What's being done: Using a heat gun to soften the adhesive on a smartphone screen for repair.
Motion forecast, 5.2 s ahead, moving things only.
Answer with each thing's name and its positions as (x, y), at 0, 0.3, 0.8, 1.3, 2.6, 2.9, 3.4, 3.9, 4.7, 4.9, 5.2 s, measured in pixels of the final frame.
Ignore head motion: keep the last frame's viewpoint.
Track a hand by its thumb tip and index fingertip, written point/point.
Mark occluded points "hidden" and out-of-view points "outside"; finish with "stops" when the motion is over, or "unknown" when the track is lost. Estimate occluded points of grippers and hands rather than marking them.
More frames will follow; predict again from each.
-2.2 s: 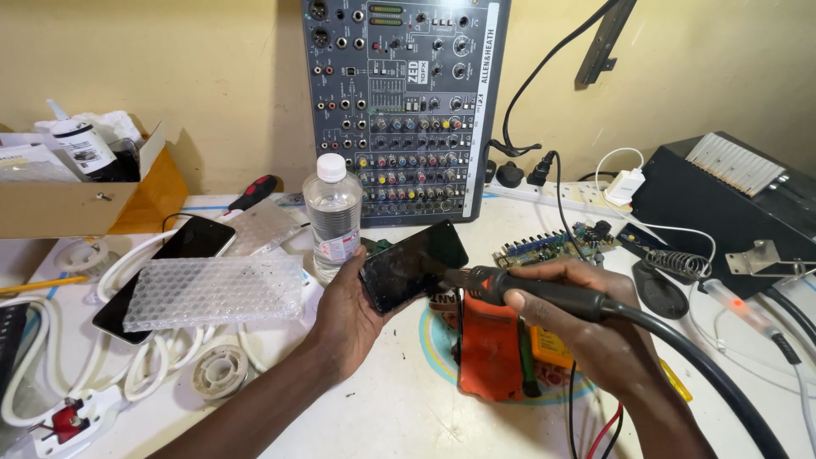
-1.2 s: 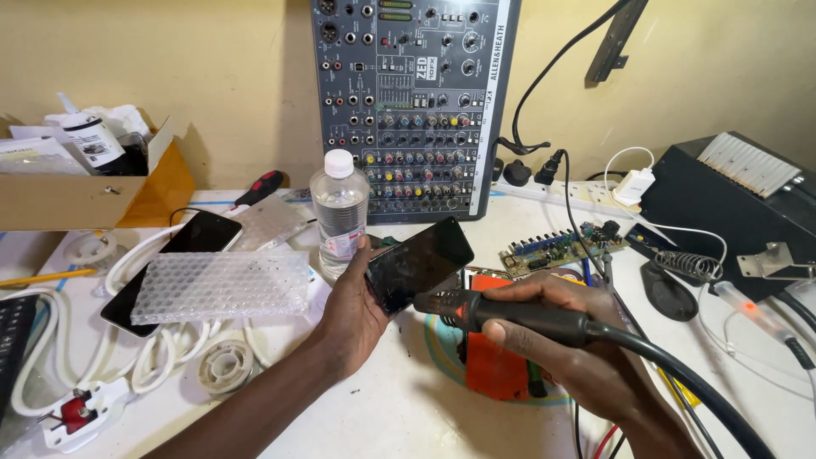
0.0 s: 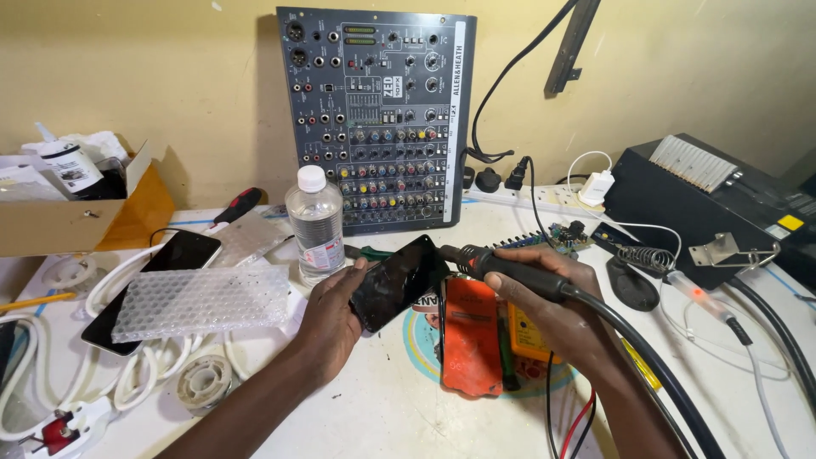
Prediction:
black heat gun handpiece: (510, 272) (517, 282) (476, 325) (436, 328) (442, 326) (468, 330) (461, 330) (448, 327) (476, 325) (473, 332) (505, 309)
left hand: (361, 259)/(382, 262) (377, 276)/(377, 265) (367, 269)/(374, 260) (332, 250)/(341, 259) (334, 246)/(329, 286) (333, 244)/(330, 285) (334, 243)/(331, 282) (333, 244)/(330, 286) (334, 244)/(334, 279) stops
right hand: (493, 276)/(493, 254) (498, 290)/(505, 270) (462, 332)/(463, 316) (415, 346)/(415, 314) (427, 343)/(425, 308) (455, 340)/(451, 318) (451, 345)/(447, 320) (436, 341)/(431, 312) (464, 330)/(466, 316) (456, 342)/(458, 324) (490, 311)/(492, 304)

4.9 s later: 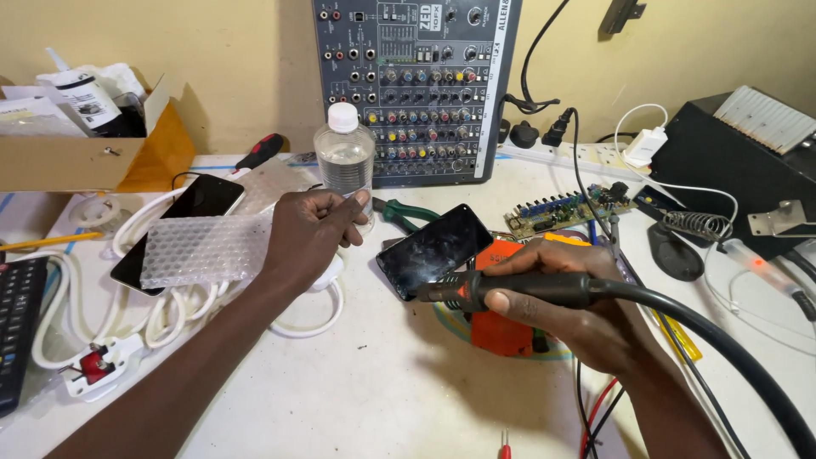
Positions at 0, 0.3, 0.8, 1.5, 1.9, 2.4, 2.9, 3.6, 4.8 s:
black heat gun handpiece: (513, 289) (548, 268) (584, 245) (564, 231) (547, 230) (580, 242) (556, 237) (557, 235) (532, 254)
black smartphone screen: (435, 250) (435, 250) (435, 250) (435, 250) (435, 250) (435, 250) (435, 250) (434, 238) (421, 235)
left hand: (367, 191)/(363, 233) (366, 192)/(363, 230) (367, 192)/(365, 229) (367, 192)/(362, 234) (367, 192)/(364, 231) (368, 193)/(364, 231) (374, 203)/(369, 234) (427, 278)/(405, 203) (420, 271)/(394, 199)
right hand: (495, 299)/(495, 281) (532, 269)/(533, 262) (563, 242)/(567, 238) (548, 229)/(554, 215) (532, 234)/(540, 212) (561, 236)/(568, 232) (537, 233)/(543, 225) (536, 235)/(544, 218) (521, 256)/(524, 239)

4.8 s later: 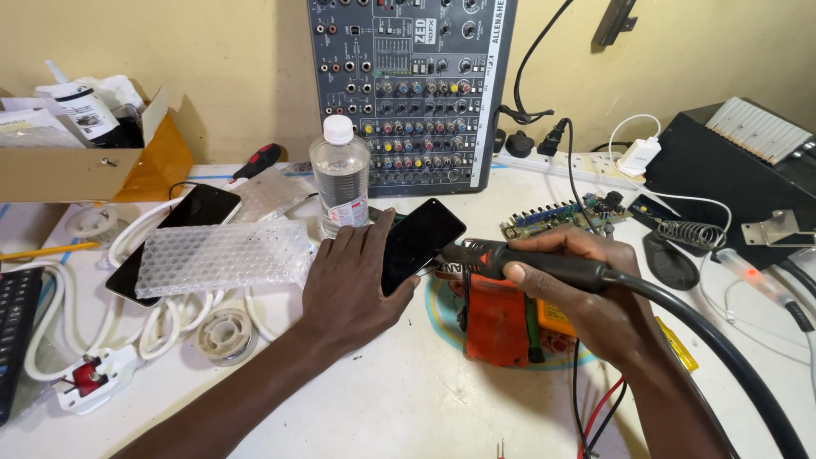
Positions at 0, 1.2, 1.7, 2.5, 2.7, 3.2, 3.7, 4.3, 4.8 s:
black heat gun handpiece: (525, 265) (476, 304) (474, 302) (474, 310) (449, 307) (432, 297) (466, 266) (461, 283) (497, 263)
black smartphone screen: (416, 245) (397, 245) (397, 245) (397, 245) (397, 245) (397, 245) (397, 245) (397, 245) (404, 249)
clear plastic bottle with white cap: (342, 179) (338, 179) (54, 50) (190, 124) (182, 123) (177, 122) (191, 117) stops
left hand: (416, 281)/(389, 210) (367, 207)/(327, 165) (149, 72)/(68, 51) (224, 137)/(156, 101) (215, 139)/(149, 83) (200, 131)/(138, 77) (202, 130)/(152, 75) (343, 227)/(339, 185) (390, 304)/(353, 263)
right hand: (514, 267)/(518, 250) (460, 316)/(457, 287) (459, 317)/(454, 287) (455, 325)/(455, 298) (431, 330)/(430, 293) (409, 319)/(413, 279) (447, 278)/(459, 244) (439, 297)/(442, 267) (475, 276)/(486, 248)

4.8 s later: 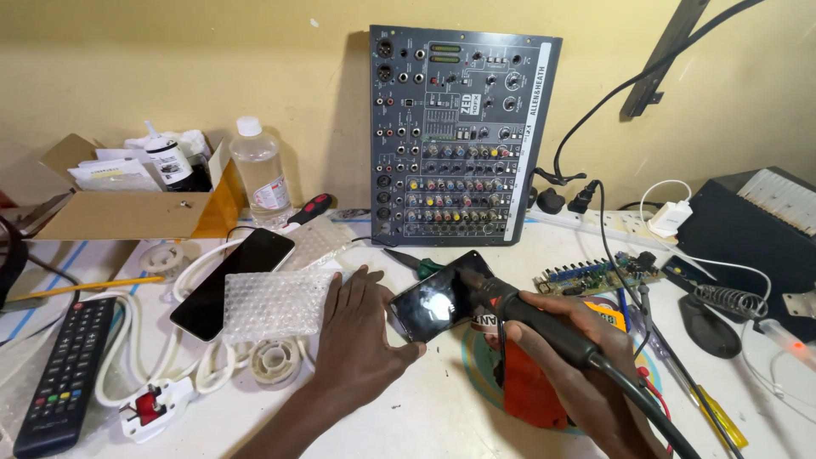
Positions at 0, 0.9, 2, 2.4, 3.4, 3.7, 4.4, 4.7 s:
black heat gun handpiece: (533, 319) (484, 347) (547, 321) (497, 347) (544, 316) (571, 304) (577, 304) (580, 314)
left hand: (423, 351)/(389, 309) (401, 324)/(380, 280) (407, 335)/(396, 303) (414, 322)/(399, 301) (409, 340)/(399, 304) (408, 346)/(395, 305) (392, 336)/(396, 302) (395, 338)/(394, 305)
right hand: (512, 331)/(522, 303) (465, 367)/(477, 325) (529, 321)/(544, 299) (483, 359)/(492, 326) (525, 324)/(537, 300) (557, 308)/(565, 288) stops

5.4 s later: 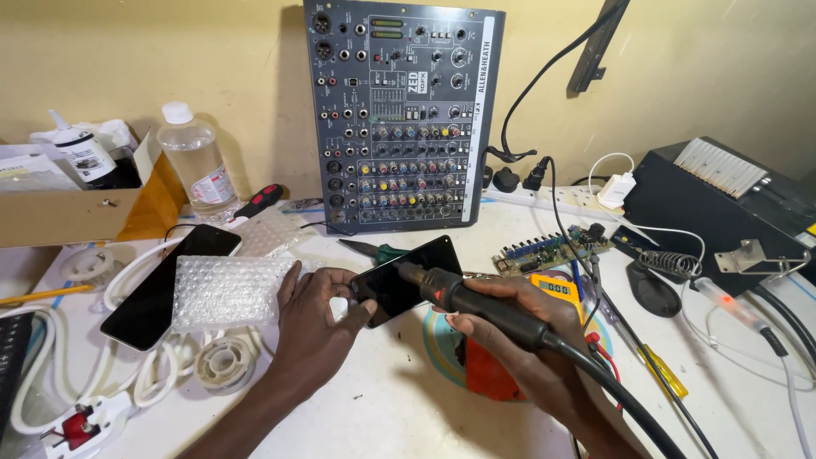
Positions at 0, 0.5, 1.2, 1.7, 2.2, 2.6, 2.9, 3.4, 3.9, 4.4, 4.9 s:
black heat gun handpiece: (478, 305) (517, 280) (498, 290) (451, 325) (453, 322) (447, 327) (428, 340) (470, 307) (486, 295) (481, 297) (481, 275)
black smartphone screen: (405, 279) (393, 272) (376, 255) (366, 254) stops
bubble wrap sleeve: (233, 291) (232, 286) (233, 271) (260, 251) stops
left hand: (369, 310)/(353, 297) (353, 284)/(346, 279) (328, 258)/(329, 263) (320, 248)/(324, 255) (314, 247)/(320, 255) (312, 249)/(326, 249) (314, 250)/(326, 248) (317, 251)/(325, 249) (317, 249)/(325, 250) (321, 249)/(326, 254) (324, 248)/(328, 252)
right hand: (464, 321)/(471, 287) (504, 287)/(511, 260) (486, 299)/(493, 270) (437, 341)/(443, 305) (433, 341)/(439, 305) (432, 342)/(439, 306) (413, 364)/(423, 319) (451, 320)/(461, 292) (474, 301)/(483, 277) (466, 307)/(474, 278) (469, 290)/(479, 257)

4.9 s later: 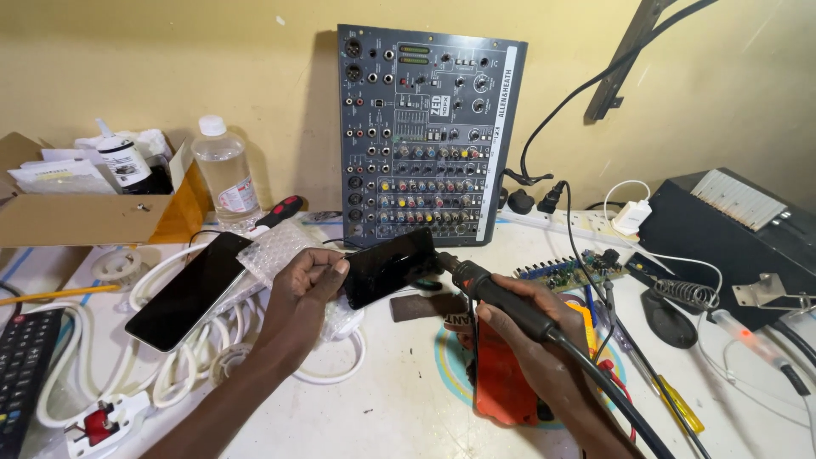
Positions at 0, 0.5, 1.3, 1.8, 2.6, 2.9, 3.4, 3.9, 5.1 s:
black heat gun handpiece: (497, 296) (500, 280) (509, 300) (489, 322) (497, 320) (500, 321) (484, 338) (482, 345) (544, 302)
black smartphone screen: (389, 266) (394, 268) (393, 268) (390, 270) (403, 276) (407, 275) (401, 274) (398, 278) (419, 265)
bubble wrap sleeve: (283, 259) (283, 259) (283, 259) (283, 259) (283, 259) (283, 259) (283, 259) (271, 229) (276, 245)
left hand: (344, 262)/(347, 265) (345, 273)/(345, 263) (346, 268)/(347, 265) (335, 253)/(344, 272) (361, 285)/(368, 289) (368, 291)/(368, 301) (345, 295)/(362, 293) (293, 292)/(306, 274) (426, 252)/(419, 233)
right hand: (485, 310)/(496, 278) (485, 293)/(500, 260) (496, 309)/(501, 284) (475, 329)/(479, 298) (484, 331)/(488, 301) (486, 331)/(493, 303) (474, 348)/(473, 321) (468, 358)/(467, 326) (529, 310)/(536, 287)

